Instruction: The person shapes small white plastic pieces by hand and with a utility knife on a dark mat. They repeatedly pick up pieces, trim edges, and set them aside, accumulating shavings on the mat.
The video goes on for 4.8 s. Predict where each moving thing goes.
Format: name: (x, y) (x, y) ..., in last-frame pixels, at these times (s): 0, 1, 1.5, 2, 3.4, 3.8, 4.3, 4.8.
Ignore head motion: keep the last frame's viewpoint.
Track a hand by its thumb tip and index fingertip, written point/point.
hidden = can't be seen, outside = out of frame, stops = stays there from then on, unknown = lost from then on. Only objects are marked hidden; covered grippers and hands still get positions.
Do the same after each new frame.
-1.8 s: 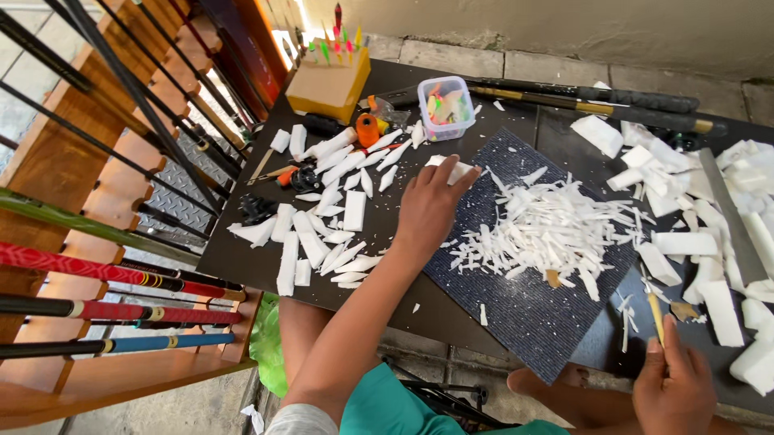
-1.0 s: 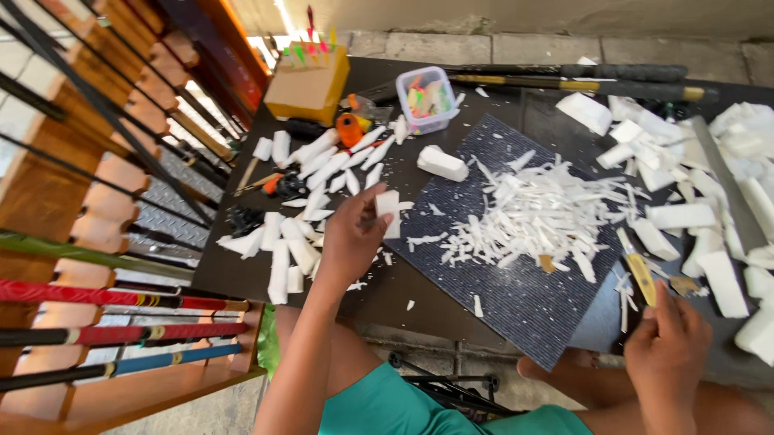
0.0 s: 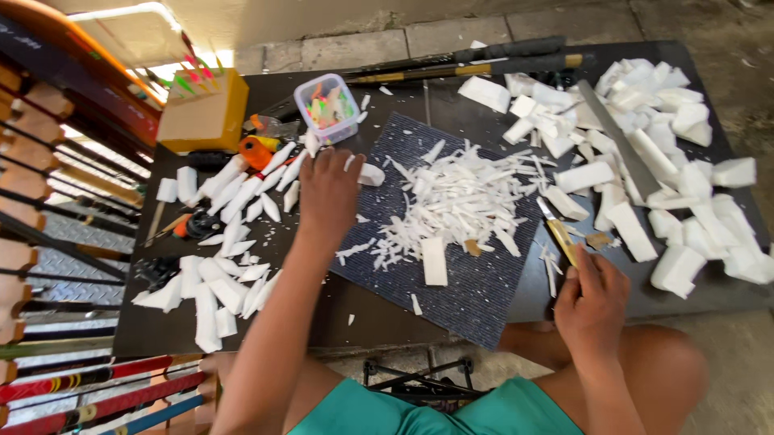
yellow utility knife: (561, 238) (566, 240) (560, 246) (513, 310) (479, 325) (467, 330) (453, 339) (453, 341)
small white foam piece: (434, 261) (434, 261) (435, 260) (427, 272) (439, 283) (444, 279) (435, 288) (437, 287)
chunky white foam block: (362, 172) (597, 155) (597, 155) (597, 155) (597, 155) (597, 155) hidden hidden
left hand: (354, 190)/(360, 160) (527, 196)/(506, 192) (439, 272)/(439, 237) (425, 285)/(422, 260) (442, 298)/(441, 286) (446, 291)/(443, 287) (438, 291)/(429, 293) (441, 288)/(434, 293)
right hand: (575, 268)/(578, 246) (579, 272)/(582, 246) (578, 269)/(576, 246) (520, 334)/(511, 315) (486, 358)/(485, 318) (477, 366)/(476, 326) (461, 375)/(460, 331) (462, 380)/(460, 333)

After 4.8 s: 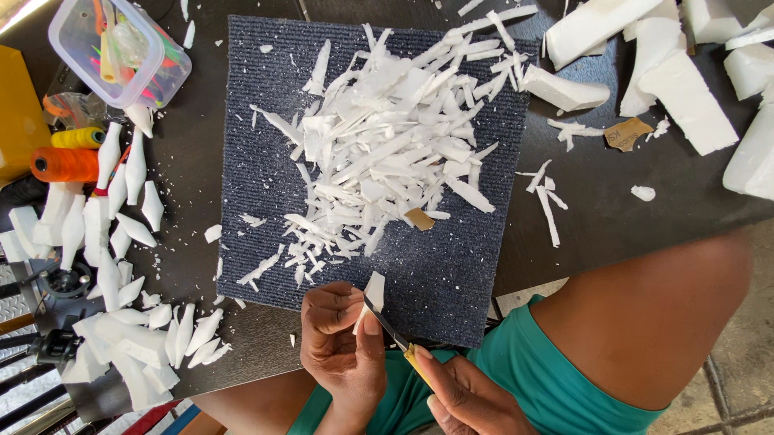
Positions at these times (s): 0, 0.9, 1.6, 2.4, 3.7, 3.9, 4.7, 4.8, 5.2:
yellow utility knife: (412, 355) (403, 337) (414, 350) (403, 346) (439, 357) (424, 369) (424, 368) (424, 367) (409, 343)
left hand: (367, 314)/(362, 318) (369, 318)/(362, 321) (363, 315)/(357, 320) (356, 318)/(352, 324) (355, 323)/(357, 300) (353, 327)/(364, 303) (366, 321)/(346, 315) (365, 316)/(346, 311) (360, 312)/(344, 310)
right hand: (434, 401)/(417, 350) (423, 385)/(405, 331) (436, 398)/(418, 341) (427, 394)/(406, 337) (461, 406)/(443, 344) (448, 419)/(431, 356) (453, 421)/(430, 359) (452, 419)/(428, 358) (435, 393)/(414, 333)

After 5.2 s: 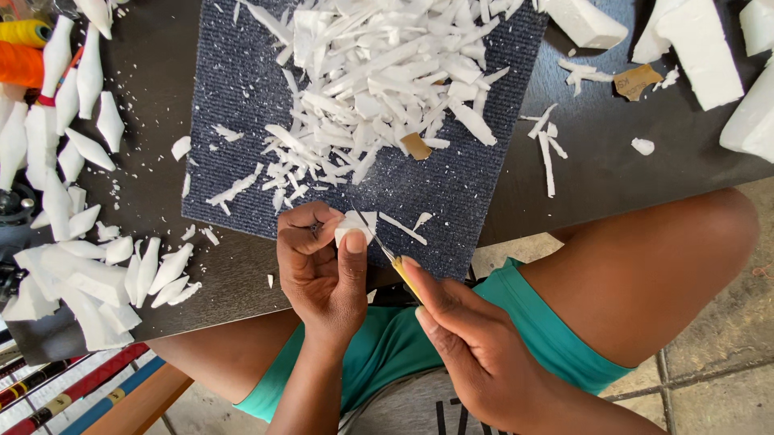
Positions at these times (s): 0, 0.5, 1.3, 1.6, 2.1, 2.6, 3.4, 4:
yellow utility knife: (402, 271) (407, 276) (405, 265) (414, 273) (436, 280) (410, 301) (401, 306) (386, 305)
small white foam piece: (354, 228) (356, 232) (353, 233) (354, 234) (348, 239) (358, 260) (327, 241) (336, 236)
left hand: (351, 237)/(333, 234) (351, 239)/(335, 237) (345, 240)/(329, 238) (346, 243)/(329, 239) (337, 247)/(344, 217) (356, 283)/(353, 222) (327, 260)/(316, 233) (339, 257)/(331, 253)
right hand: (426, 320)/(407, 262) (430, 325)/(411, 269) (424, 306)/(408, 255) (434, 314)/(416, 264) (453, 321)/(439, 264) (431, 346)/(412, 291) (422, 350)/(405, 294) (404, 353)/(392, 297)

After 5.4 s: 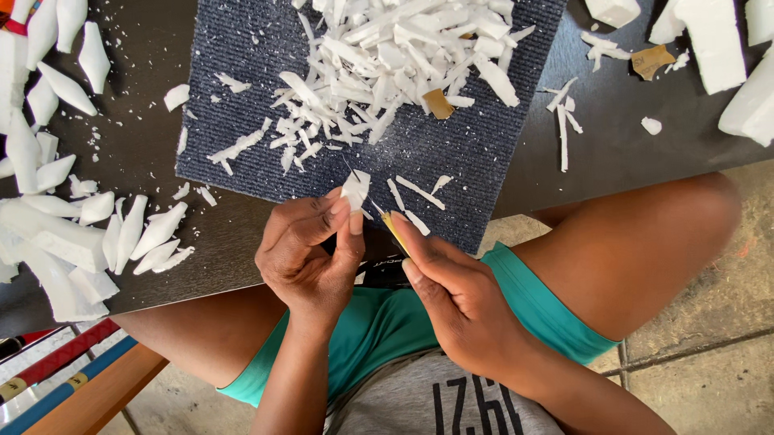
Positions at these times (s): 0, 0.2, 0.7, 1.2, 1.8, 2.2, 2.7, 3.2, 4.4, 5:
yellow utility knife: (392, 226) (393, 227) (395, 226) (413, 242) (433, 250) (435, 262) (435, 263) (413, 227) (413, 217) (427, 235)
small white foam piece: (354, 191) (356, 191) (355, 192) (351, 194) (353, 200) (362, 200) (369, 191) stops
left hand: (354, 212)/(348, 213) (355, 212)/(348, 211) (351, 209)/(347, 211) (349, 211)/(338, 205) (326, 222)/(335, 206) (371, 218)/(356, 206) (374, 210)/(363, 206) (375, 211)/(366, 207) (375, 205)/(366, 205) (374, 199)/(365, 202)
right hand: (410, 270)/(395, 218) (411, 270)/(397, 218) (411, 263)/(394, 214) (435, 279)/(418, 234) (456, 287)/(438, 232) (457, 303)/(442, 250) (459, 304)/(438, 254) (434, 267)/(415, 215) (424, 250)/(430, 220) (439, 262)/(447, 241)

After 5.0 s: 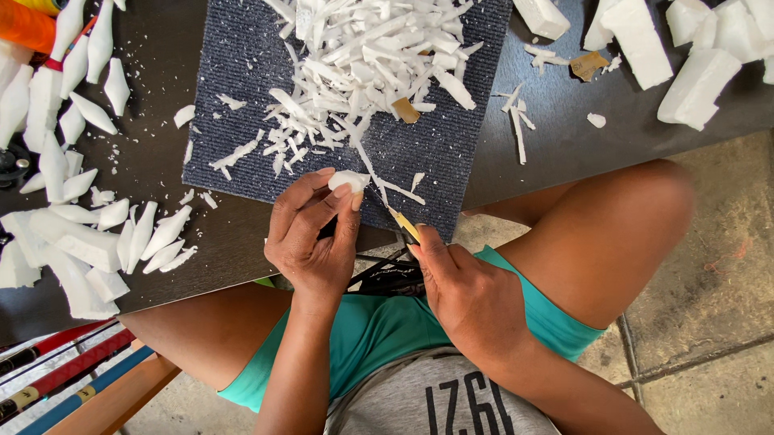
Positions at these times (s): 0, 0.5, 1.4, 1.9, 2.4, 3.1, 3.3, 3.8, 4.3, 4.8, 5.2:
yellow utility knife: (405, 226) (410, 230) (433, 229) (429, 229) (407, 250) (398, 233) (395, 229) (396, 226) (396, 217) (401, 219) (431, 216)
left hand: (353, 192)/(344, 193) (350, 187)/(340, 185) (347, 200)/(326, 186) (352, 211)/(343, 198) (350, 213)/(343, 204) (357, 215)/(353, 210) (355, 212)/(345, 207) (351, 206)/(342, 206) (350, 205)/(343, 207) (345, 208)/(342, 209) (313, 215)/(302, 202)
right hand: (418, 250)/(423, 230) (422, 256)/(427, 235) (446, 256)/(441, 236) (447, 262)/(430, 216) (426, 291)/(413, 238) (416, 272)/(401, 221) (415, 265)/(398, 219) (414, 260)/(398, 215) (416, 251)/(398, 205) (428, 256)/(406, 210) (454, 242)/(431, 205)

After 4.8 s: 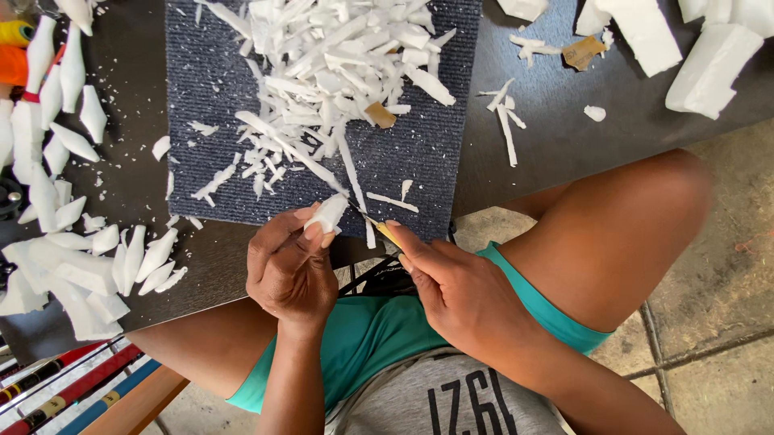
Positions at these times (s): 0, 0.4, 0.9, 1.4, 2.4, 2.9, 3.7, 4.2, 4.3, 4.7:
yellow utility knife: (387, 232) (417, 228) (428, 188) (413, 199) (420, 216) (423, 213) (464, 194) (457, 207) (466, 211) (420, 259)
small white foam piece: (327, 214) (312, 216) (298, 225) (303, 208) (285, 190) (284, 181) (276, 209) (308, 214) (318, 218) (333, 219)
left hand: (325, 227)/(319, 231) (286, 241)/(274, 229) (267, 231)/(269, 207) (313, 223)/(281, 181) (366, 211)/(315, 178) (357, 189)/(314, 160) (294, 220)/(262, 197) (321, 231)/(284, 214) (324, 233)/(302, 218) (341, 230)/(309, 196)
right hand: (417, 269)/(392, 222) (441, 256)/(418, 215) (435, 229)/(429, 168) (441, 230)/(415, 203) (442, 239)/(426, 201) (436, 239)/(426, 199) (426, 232)/(456, 207) (439, 236)/(454, 225) (449, 239)/(464, 229) (430, 291)/(422, 232)

